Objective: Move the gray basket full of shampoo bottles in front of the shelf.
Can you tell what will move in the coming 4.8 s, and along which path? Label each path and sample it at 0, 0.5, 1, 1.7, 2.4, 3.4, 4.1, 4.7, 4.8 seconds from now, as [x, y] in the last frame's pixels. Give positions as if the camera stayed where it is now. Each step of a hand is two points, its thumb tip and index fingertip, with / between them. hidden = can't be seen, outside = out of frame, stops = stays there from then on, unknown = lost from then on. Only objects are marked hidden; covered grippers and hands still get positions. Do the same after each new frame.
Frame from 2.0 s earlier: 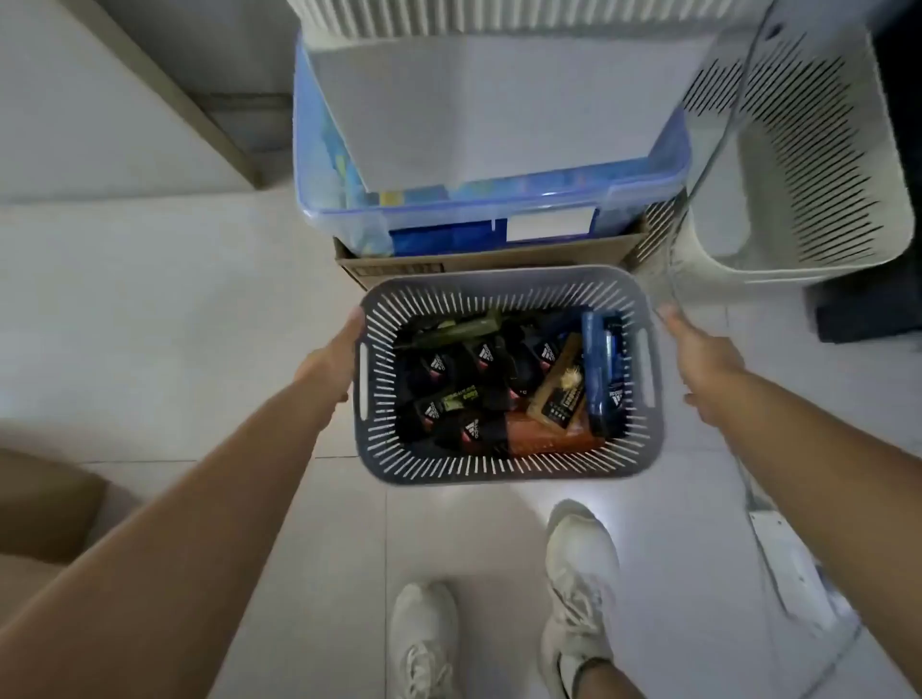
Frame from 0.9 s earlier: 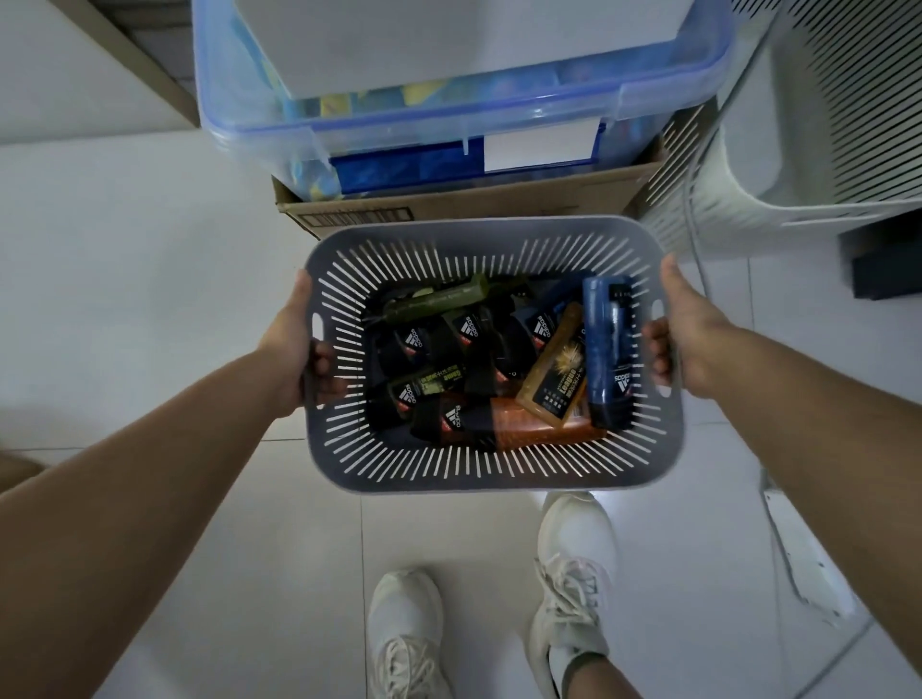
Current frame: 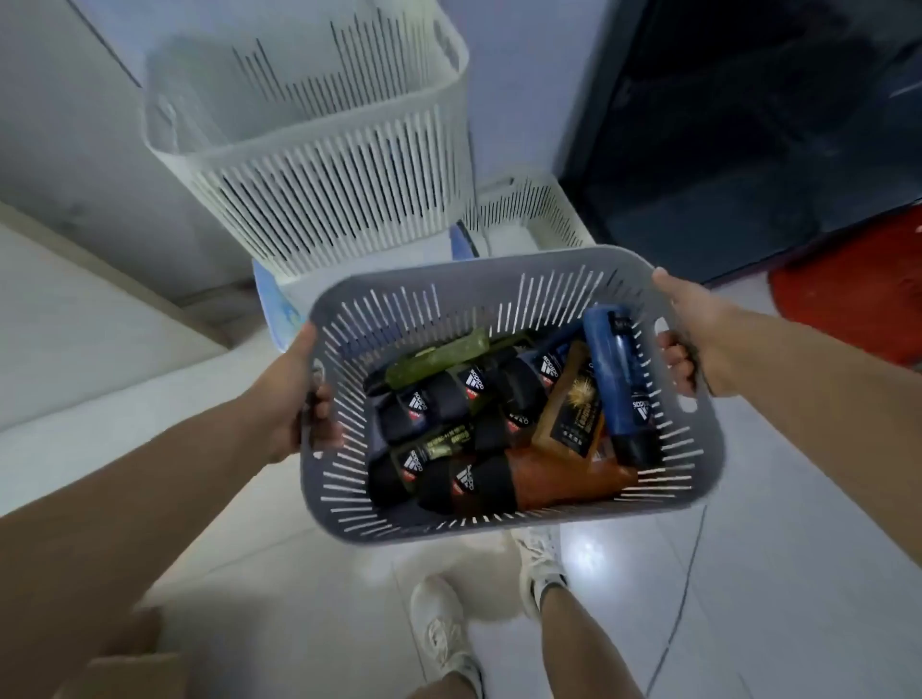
gray slotted plastic basket: [511, 396] outside outside hidden outside outside outside outside outside

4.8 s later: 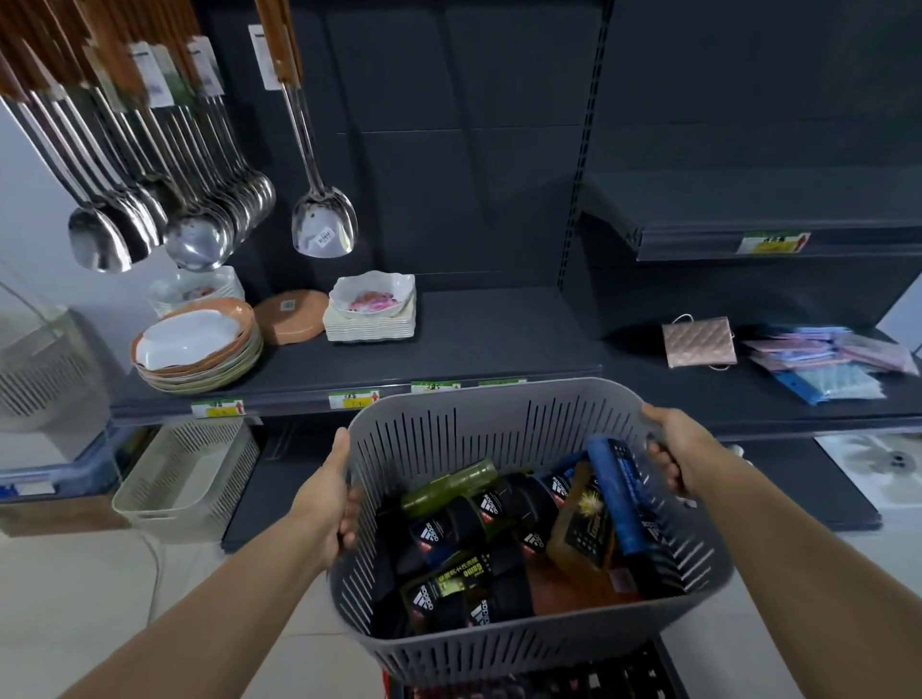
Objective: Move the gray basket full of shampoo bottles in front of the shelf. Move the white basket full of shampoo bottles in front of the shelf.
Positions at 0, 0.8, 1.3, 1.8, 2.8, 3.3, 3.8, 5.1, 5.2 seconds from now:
gray slotted plastic basket: [524, 530] [525, 528] [493, 504] stops
white slotted plastic basket: [43, 370] [43, 370] [43, 370] [43, 370] [43, 370] [43, 370] [21, 382] outside outside
left hand: [348, 425]/[349, 493] [342, 438]/[353, 498] [167, 487]/[198, 567] outside outside outside outside outside outside
right hand: [644, 410]/[659, 448] [647, 411]/[648, 464] [454, 428]/[478, 465] outside outside outside [27, 331]/[34, 344] outside outside

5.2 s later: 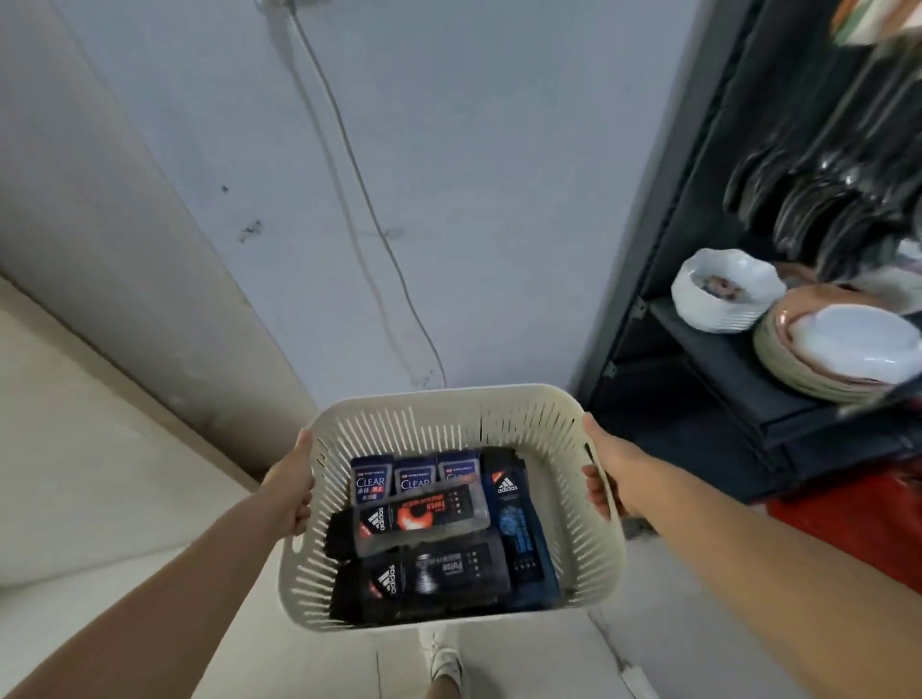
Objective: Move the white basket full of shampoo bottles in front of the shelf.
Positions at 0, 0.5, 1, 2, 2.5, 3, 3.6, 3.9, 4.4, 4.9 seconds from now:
white slotted plastic basket: [452, 507] [791, 610] outside outside outside outside outside outside outside outside
left hand: [308, 425]/[300, 479] [661, 416]/[656, 474] outside outside outside outside outside outside outside outside
right hand: [586, 411]/[585, 469] outside unknown

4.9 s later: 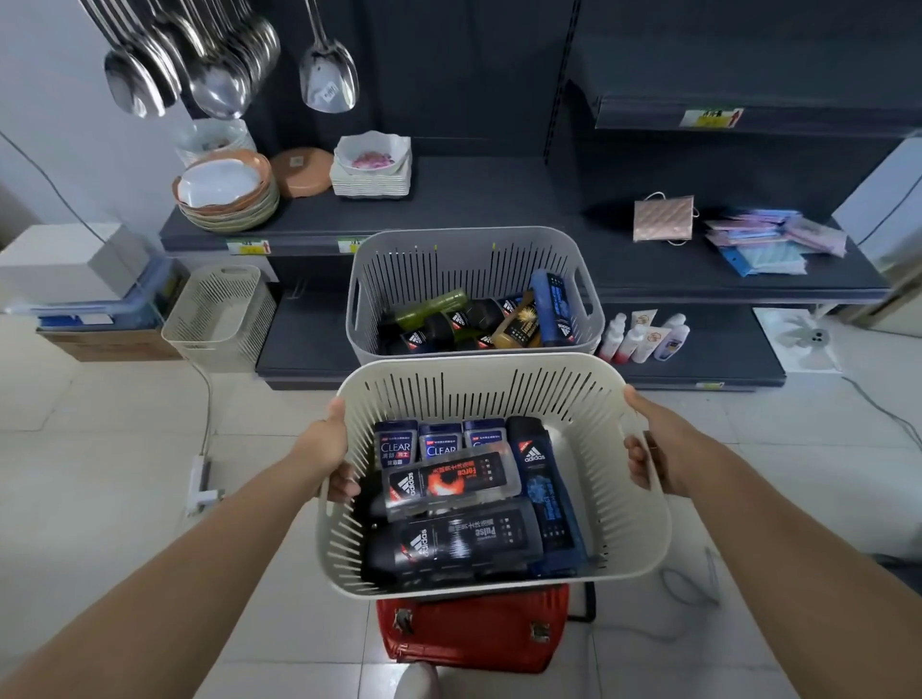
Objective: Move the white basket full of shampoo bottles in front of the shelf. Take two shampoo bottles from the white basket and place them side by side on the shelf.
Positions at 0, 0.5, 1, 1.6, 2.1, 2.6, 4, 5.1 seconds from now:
dark gray Adidas bottle: [455, 542] [455, 542] [455, 542] [455, 542] [468, 542] [464, 536] outside outside
clear Adidas bottle with red and black label: [439, 483] [439, 483] [439, 483] [439, 483] [450, 483] [454, 476] outside outside
left hand: [340, 396]/[351, 454] [341, 394]/[355, 459] [338, 403]/[352, 463] [420, 508]/[407, 520] [428, 513]/[392, 538] [447, 498]/[412, 566] outside outside
right hand: [618, 389]/[632, 445] [619, 387]/[617, 456] [623, 395]/[649, 425] [458, 458]/[465, 442] [448, 499]/[416, 466] [467, 502]/[419, 466] outside outside

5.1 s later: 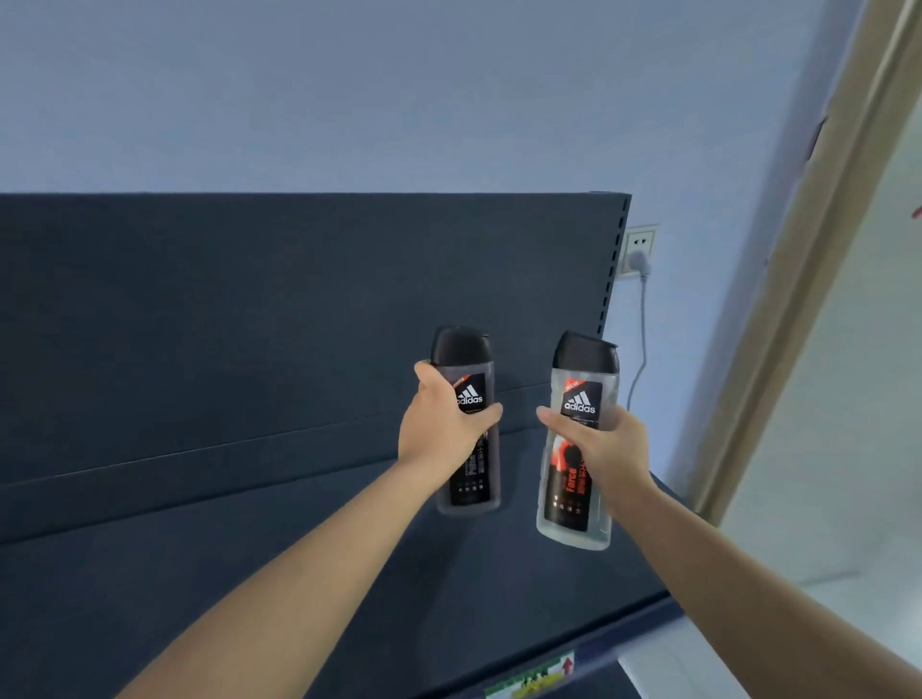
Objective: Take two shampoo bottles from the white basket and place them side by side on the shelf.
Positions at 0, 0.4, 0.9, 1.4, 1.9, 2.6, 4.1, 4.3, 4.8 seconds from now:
dark gray Adidas bottle: [465, 421] [572, 388] [578, 366] [582, 366] [581, 327] [581, 327] hidden hidden hidden
clear Adidas bottle with red and black label: [579, 441] [643, 407] [617, 398] [618, 399] [585, 392] [580, 391] hidden hidden hidden
left hand: [498, 402]/[447, 382] [585, 379]/[545, 362] [584, 367]/[550, 350] [556, 399]/[514, 360] [590, 430]/[572, 409] [586, 425]/[569, 411] unknown
right hand: [538, 412]/[560, 415] [610, 398]/[624, 394] [586, 392]/[596, 376] [587, 395]/[598, 385] [570, 395]/[590, 388] [573, 403]/[590, 402] unknown

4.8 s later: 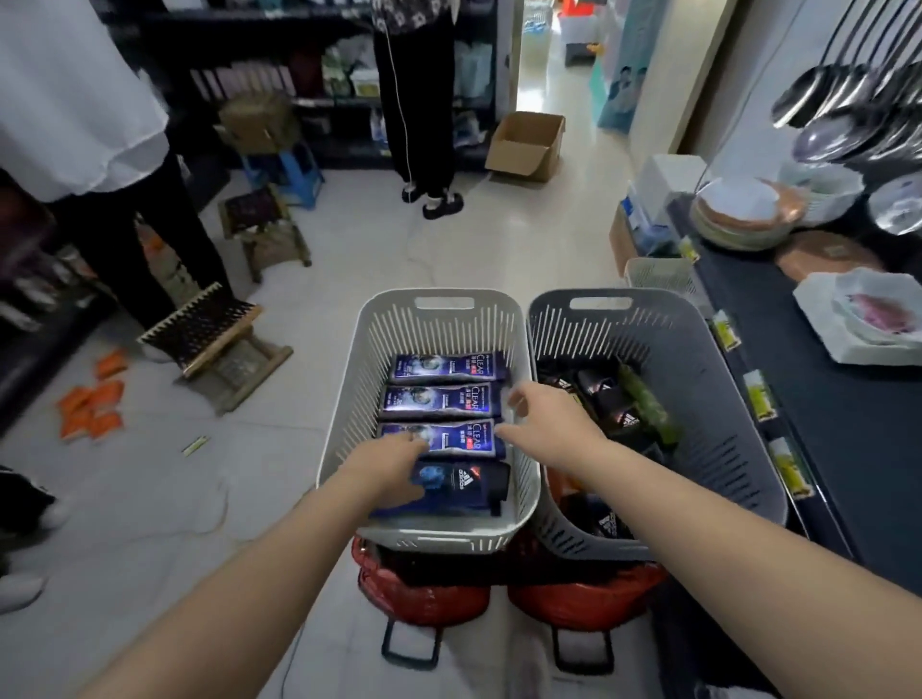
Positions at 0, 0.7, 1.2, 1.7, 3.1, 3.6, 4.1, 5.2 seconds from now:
blue Adidas bottle: [444, 486] [441, 490] [419, 382] [385, 350] hidden hidden hidden hidden
left hand: [424, 485]/[423, 444] [430, 521]/[454, 458] [439, 401]/[411, 363] [412, 365]/[376, 337] unknown
right hand: [497, 421]/[508, 400] [479, 404]/[492, 399] [485, 421]/[492, 423] [436, 412]/[465, 458] unknown

